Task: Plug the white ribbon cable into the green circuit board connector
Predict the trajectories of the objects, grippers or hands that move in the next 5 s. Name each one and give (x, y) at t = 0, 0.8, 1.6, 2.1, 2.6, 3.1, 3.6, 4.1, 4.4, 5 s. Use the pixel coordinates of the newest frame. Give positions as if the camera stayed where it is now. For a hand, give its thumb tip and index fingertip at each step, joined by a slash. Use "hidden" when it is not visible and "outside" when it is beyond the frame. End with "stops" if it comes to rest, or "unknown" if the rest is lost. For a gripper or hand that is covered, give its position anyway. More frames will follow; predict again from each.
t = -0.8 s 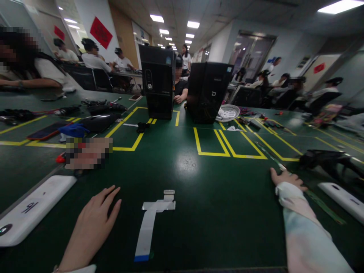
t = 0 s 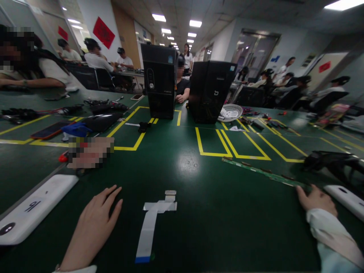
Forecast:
long green circuit board: (266, 174) (252, 176) (184, 167) (183, 166) (171, 171) (167, 173) (168, 175) (169, 175) (169, 174) (169, 172)
white ribbon cable: (151, 218) (151, 218) (151, 218) (151, 218) (151, 218) (151, 218) (151, 218) (158, 215) (169, 206) (171, 201)
left hand: (121, 202)/(119, 188) (121, 202)/(119, 188) (121, 201)/(119, 188) (121, 202)/(119, 189) (121, 203)/(119, 188) (122, 202)/(120, 188) (141, 212)/(147, 194) (173, 216)/(183, 202) (185, 206)/(191, 191) (190, 205)/(192, 189)
right hand: (300, 183)/(312, 186) (285, 179)/(287, 175) (213, 189)/(216, 172) (208, 182)/(204, 173) (196, 192)/(192, 178) (197, 194)/(191, 178) (197, 190)/(192, 178) (197, 194)/(192, 180) stops

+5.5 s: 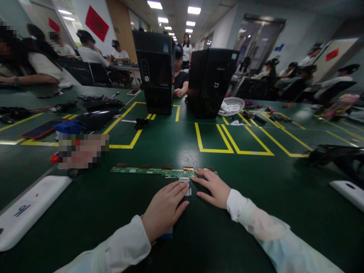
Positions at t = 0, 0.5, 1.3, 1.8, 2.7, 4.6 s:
left hand: (187, 203)/(191, 187) (187, 201)/(191, 187) (186, 203)/(191, 188) (184, 199)/(190, 187) (129, 218)/(133, 198) (122, 204)/(120, 189)

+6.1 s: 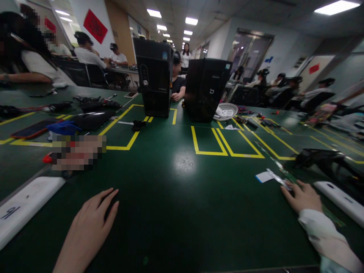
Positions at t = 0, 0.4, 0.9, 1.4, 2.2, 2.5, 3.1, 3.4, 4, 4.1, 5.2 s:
long green circuit board: (288, 174) (289, 175) (289, 175) (289, 175) (289, 175) (289, 175) (275, 173) (260, 174) (226, 176) (218, 176) (164, 176)
white ribbon cable: (270, 175) (237, 171) (178, 174) (135, 225) stops
right hand: (282, 185)/(285, 183) (251, 181)/(247, 173) (194, 177)/(189, 169) (160, 222)/(152, 204) (246, 160)/(251, 155) (274, 167)/(280, 169) (259, 171)/(265, 166) (254, 180)/(252, 172) (228, 191)/(223, 179) (219, 193)/(214, 180) (183, 196)/(175, 183)

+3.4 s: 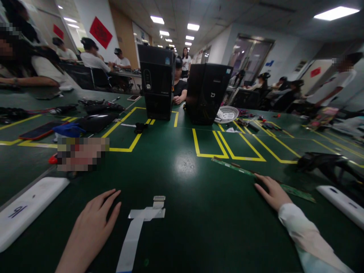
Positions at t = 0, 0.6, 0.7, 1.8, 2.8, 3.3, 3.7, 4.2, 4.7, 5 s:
long green circuit board: (260, 177) (227, 179) (218, 179) (165, 178) (165, 179) (165, 179) (166, 178) stops
white ribbon cable: (135, 226) (135, 226) (135, 226) (135, 226) (135, 226) (140, 225) (153, 225) (174, 212) (174, 210) (174, 209)
left hand: (119, 206)/(118, 192) (119, 206)/(117, 193) (119, 206)/(117, 193) (119, 206)/(118, 192) (120, 205)/(118, 192) (146, 220)/(155, 202) (172, 228)/(178, 206) (193, 216)/(193, 197) (190, 216)/(191, 196) (191, 217)/(191, 194)
right hand: (255, 184)/(253, 175) (229, 194)/(223, 181) (220, 196)/(214, 183) (184, 198)/(176, 185) (204, 185)/(197, 179) (201, 189)/(194, 181) (200, 191)/(194, 181) (199, 193)/(193, 183) (198, 196)/(192, 183) (198, 196)/(192, 183)

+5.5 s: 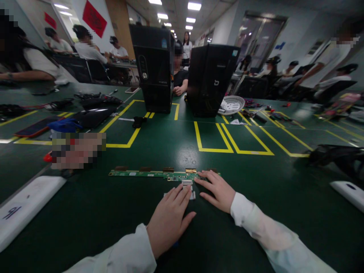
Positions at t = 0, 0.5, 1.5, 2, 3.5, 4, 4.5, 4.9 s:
long green circuit board: (166, 175) (165, 175) (165, 178) (165, 181) hidden (321, 195) (306, 175) (304, 174)
white ribbon cable: (175, 206) (174, 206) (171, 208) (171, 208) hidden (284, 180) (280, 167) (279, 168)
left hand: (194, 213)/(193, 191) (190, 209)/(194, 191) (167, 192)/(171, 178) (108, 214)/(108, 197) (115, 205)/(112, 189) stops
right hand: (201, 193)/(194, 180) (201, 195)/(194, 181) (201, 192)/(194, 180) (195, 198)/(187, 185) unknown

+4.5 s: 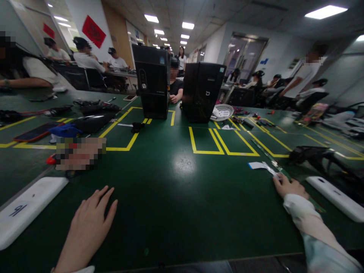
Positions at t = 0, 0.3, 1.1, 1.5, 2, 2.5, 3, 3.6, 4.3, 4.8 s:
long green circuit board: (279, 168) (277, 168) (277, 167) (275, 166) (275, 166) (275, 166) (275, 166) (276, 165) (257, 169) (242, 173)
white ribbon cable: (264, 165) (264, 166) (263, 168) (260, 167) (205, 166) (147, 215) (144, 217) stops
right hand: (273, 173)/(279, 175) (274, 172)/(280, 175) (274, 175)/(278, 175) (269, 174)/(271, 172) (218, 170)/(214, 163) (167, 210)/(159, 194) (170, 211)/(162, 188) (261, 159)/(270, 159) unknown

